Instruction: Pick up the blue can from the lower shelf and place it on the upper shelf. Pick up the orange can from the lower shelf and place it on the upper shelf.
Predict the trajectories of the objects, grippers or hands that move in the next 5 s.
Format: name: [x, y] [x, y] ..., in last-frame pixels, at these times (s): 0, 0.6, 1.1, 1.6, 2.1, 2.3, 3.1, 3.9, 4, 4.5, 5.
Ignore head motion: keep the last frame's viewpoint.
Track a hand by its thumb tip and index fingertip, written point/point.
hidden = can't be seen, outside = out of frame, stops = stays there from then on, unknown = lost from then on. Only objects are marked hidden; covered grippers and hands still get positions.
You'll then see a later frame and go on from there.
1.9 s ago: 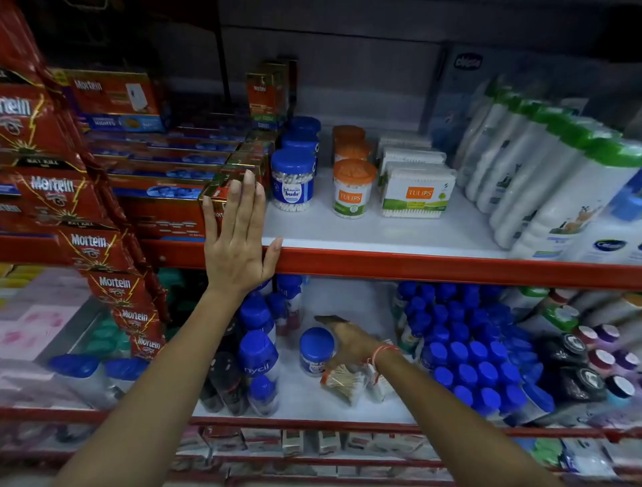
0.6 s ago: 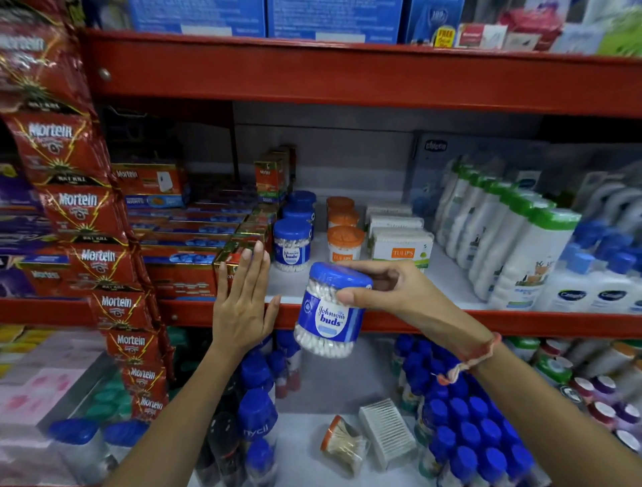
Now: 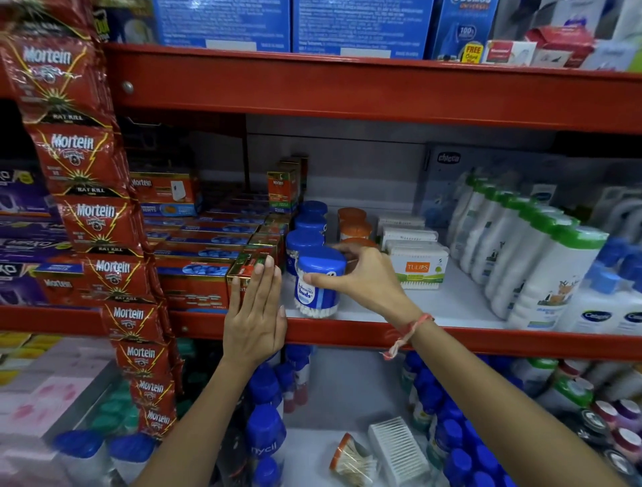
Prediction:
orange-lidded Tulips can: [353, 461] [353, 461] [353, 461] [344, 464] [336, 446] [341, 424] [390, 286] [372, 288] stops
right hand: [305, 275]/[328, 248] [297, 290]/[323, 250] [348, 434]/[346, 413] outside/[345, 449] [335, 458]/[347, 429] [350, 411]/[333, 413] [419, 284]/[358, 276] [359, 310]/[376, 269] [358, 311]/[373, 272] [370, 351]/[374, 349] [386, 451]/[404, 438]

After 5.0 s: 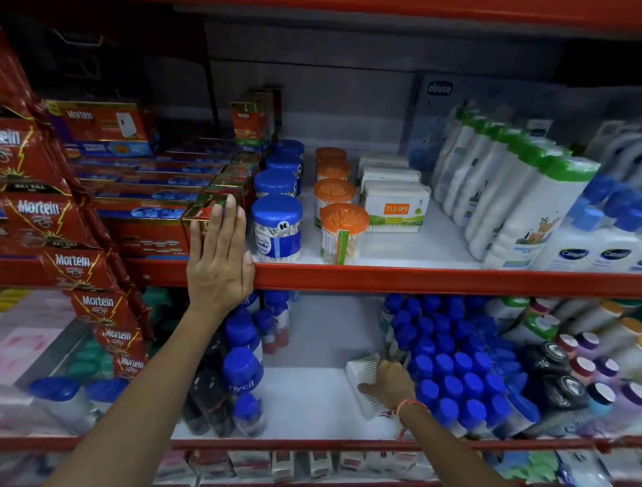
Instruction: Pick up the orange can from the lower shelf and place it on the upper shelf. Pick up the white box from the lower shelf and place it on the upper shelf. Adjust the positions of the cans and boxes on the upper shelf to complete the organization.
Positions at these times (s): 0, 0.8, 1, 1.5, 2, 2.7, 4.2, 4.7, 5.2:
white Tulips cotton bud box: [369, 385] [338, 359] [334, 354] [383, 283] [428, 218] [413, 224] [405, 227] stops
right hand: [361, 384]/[379, 372] [348, 356]/[329, 355] [354, 339]/[318, 341] unknown

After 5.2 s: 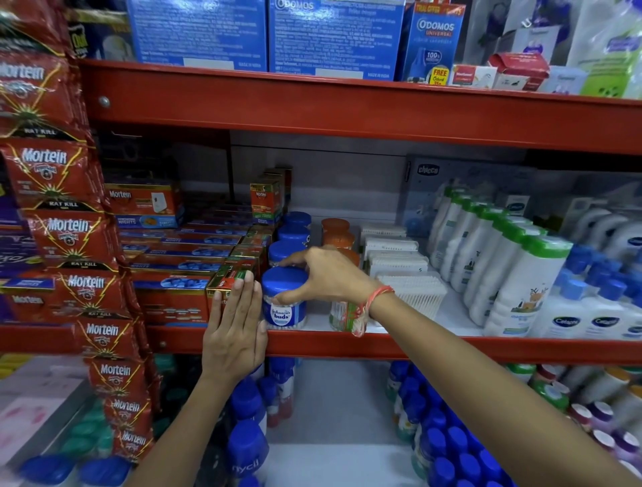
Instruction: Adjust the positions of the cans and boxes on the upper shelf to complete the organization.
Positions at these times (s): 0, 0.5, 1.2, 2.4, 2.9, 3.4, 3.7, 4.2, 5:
white Tulips cotton bud box: [411, 297] [411, 297] [411, 297] [411, 297] [426, 300] [439, 296] [438, 307] [446, 295] [444, 303]
left hand: [262, 315]/[253, 278] [262, 315]/[253, 277] [262, 315]/[255, 277] [295, 295]/[294, 263] [384, 282]/[382, 308] [403, 289]/[396, 317] [400, 309]/[397, 296] [419, 268]/[407, 246] [437, 276]/[405, 229]
right hand: [273, 296]/[280, 259] [328, 295]/[362, 283] [316, 293]/[353, 283] [389, 246]/[397, 250] [428, 264]/[438, 290] [438, 303]/[446, 267] [443, 312]/[458, 270] [439, 299]/[446, 285] [436, 289]/[435, 262]

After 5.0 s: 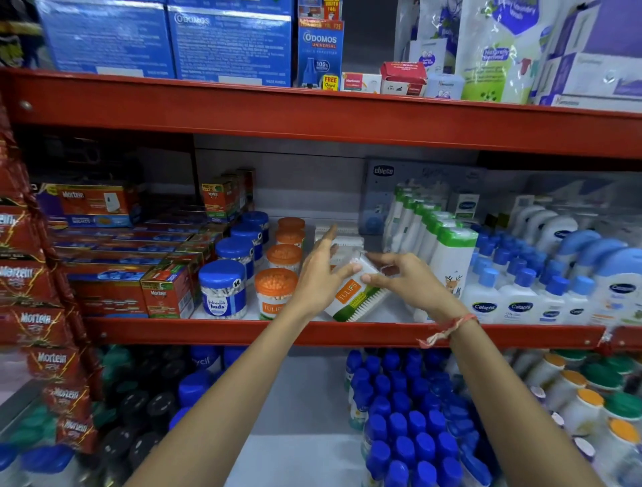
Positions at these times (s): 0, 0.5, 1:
left hand: [361, 266]/[335, 223] [314, 270]/[336, 280] [317, 279]/[337, 283]
right hand: [359, 277]/[365, 254] [374, 299]/[377, 282] [369, 307]/[370, 290]

